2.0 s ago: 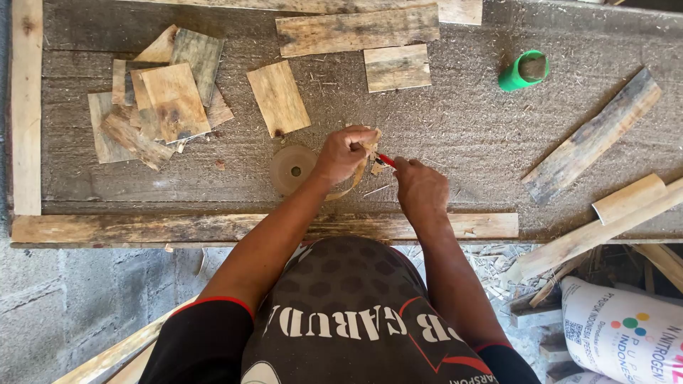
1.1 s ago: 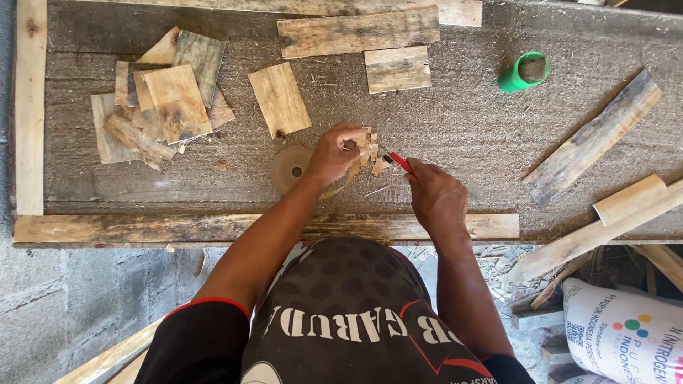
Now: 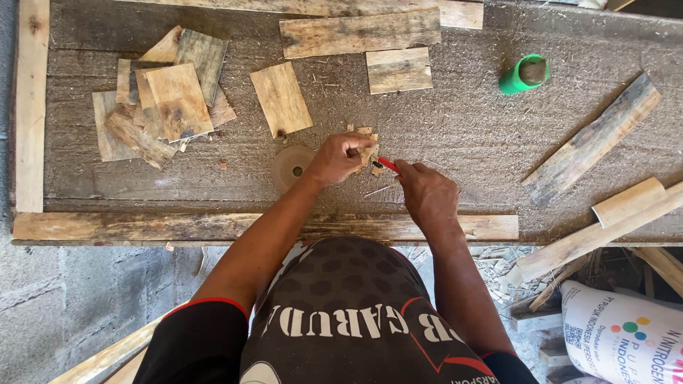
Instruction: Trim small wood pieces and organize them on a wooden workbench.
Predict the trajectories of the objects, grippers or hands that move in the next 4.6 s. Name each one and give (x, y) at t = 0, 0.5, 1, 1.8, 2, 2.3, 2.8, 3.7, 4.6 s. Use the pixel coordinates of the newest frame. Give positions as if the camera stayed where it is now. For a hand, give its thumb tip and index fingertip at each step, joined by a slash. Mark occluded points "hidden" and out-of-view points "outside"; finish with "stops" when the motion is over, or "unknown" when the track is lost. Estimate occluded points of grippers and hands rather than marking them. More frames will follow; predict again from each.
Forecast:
red utility knife: (387, 164) (388, 170) (402, 166) (388, 168) (386, 168) (385, 168) (377, 163) (399, 173) (387, 170)
left hand: (361, 158)/(373, 144) (364, 143)/(373, 134) (364, 143)/(371, 131) (363, 160)/(372, 146) (365, 161)/(373, 148) (364, 161)/(374, 149) (357, 158)/(372, 148) (360, 147)/(367, 139) (358, 155)/(364, 149)
right hand: (399, 177)/(398, 166) (397, 182)/(401, 178) (408, 177)/(412, 170) (396, 180)/(398, 168) (393, 180)/(395, 167) (395, 180)/(394, 168) (387, 174)/(387, 166) (407, 184)/(410, 182) (396, 181)/(397, 168)

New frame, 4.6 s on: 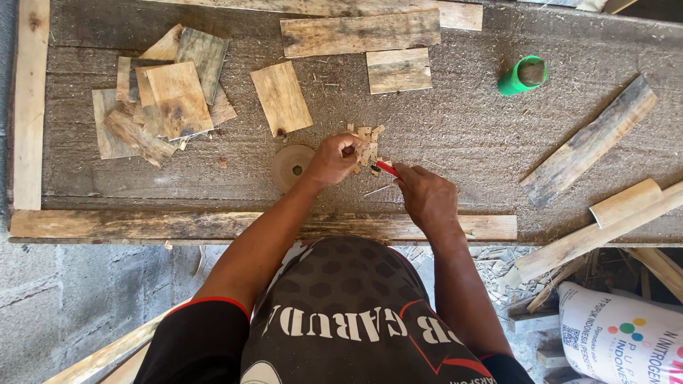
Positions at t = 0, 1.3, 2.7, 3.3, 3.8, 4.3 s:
right hand: (395, 180)/(396, 167) (392, 180)/(394, 176) (395, 182)/(396, 169) (392, 179)/(391, 166) (392, 181)/(392, 173) (402, 182)/(403, 180)

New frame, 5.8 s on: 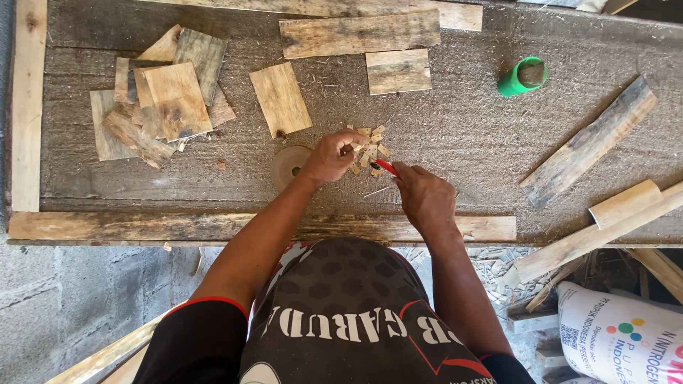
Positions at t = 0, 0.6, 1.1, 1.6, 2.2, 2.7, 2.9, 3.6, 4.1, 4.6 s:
right hand: (394, 178)/(395, 167) (390, 180)/(392, 166) (390, 182)/(392, 174) (404, 182)/(407, 179) (400, 178)/(403, 167) (395, 179)/(396, 167) (393, 180)/(393, 168) stops

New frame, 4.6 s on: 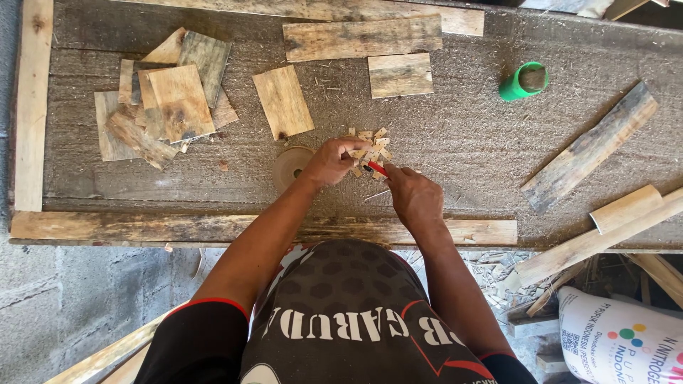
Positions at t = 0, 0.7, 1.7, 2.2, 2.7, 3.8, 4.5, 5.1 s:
red utility knife: (378, 169) (386, 171) (407, 171) (404, 171) (383, 168) (370, 157) (368, 155) (382, 163)
left hand: (360, 159)/(370, 147) (356, 152)/(368, 134) (353, 134)/(359, 129) (359, 138)/(355, 134) (347, 148)/(356, 139) (349, 147)/(355, 135) (346, 146)/(359, 135) (349, 142)/(354, 140)
right hand: (387, 182)/(387, 168) (393, 182)/(396, 177) (409, 182)/(413, 175) (405, 182)/(409, 174) (388, 178)/(390, 168) (379, 168)/(380, 158) (377, 166)/(378, 157) (388, 174)/(391, 169)

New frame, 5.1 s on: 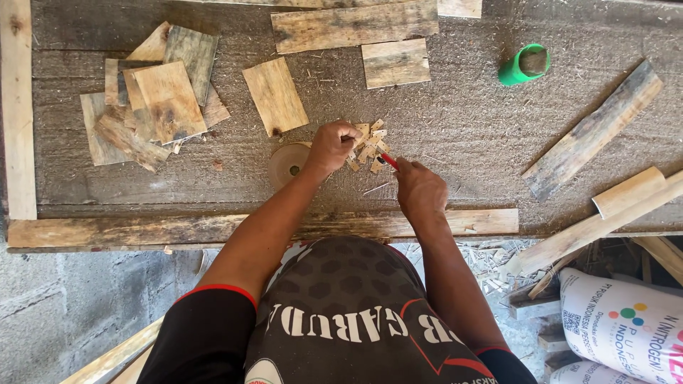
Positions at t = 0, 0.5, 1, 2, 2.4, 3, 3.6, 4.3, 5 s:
red utility knife: (390, 161) (393, 160) (385, 159) (380, 155) (382, 157) (382, 159) (385, 169) (402, 183) (444, 163)
left hand: (355, 139)/(360, 137) (353, 145)/(358, 133) (340, 137)/(334, 135) (336, 123)/(340, 113) (352, 148)/(364, 131) (356, 149)/(371, 133) (361, 145)/(378, 122) (366, 137)/(376, 124) (299, 166)/(287, 144)
right hand: (396, 173)/(399, 168) (399, 172)/(401, 168) (392, 172)/(394, 162) (387, 168)/(389, 154) (390, 170)/(391, 157) (390, 171)/(391, 159) (391, 180)/(393, 176) (405, 191)/(407, 190) (440, 176)/(453, 162)

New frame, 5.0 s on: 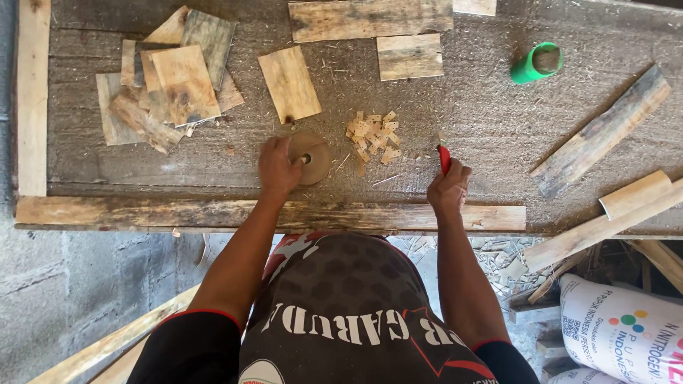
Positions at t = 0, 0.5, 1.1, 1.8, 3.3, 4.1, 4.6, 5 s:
roll of brown paper tape: (305, 158) (303, 161) (353, 160) (481, 132) (490, 135) stops
green plastic cup with sponge: (538, 63) (538, 63) (538, 63) (538, 63) (538, 70) (490, 60) (378, 74) (369, 74)
left hand: (300, 158)/(289, 136) (299, 162)/(287, 144) (348, 158)/(328, 133) (343, 193)/(331, 185) (318, 228)/(302, 209) (313, 230)/(296, 204) (243, 206)/(226, 188) (192, 167)/(167, 151)
right hand: (440, 172)/(453, 157) (438, 177)/(460, 166) (364, 183)/(365, 159) (483, 141)/(488, 138) (515, 79)/(576, 49) (475, 73)/(527, 34) (377, 83)/(409, 46) (370, 88)/(402, 59)

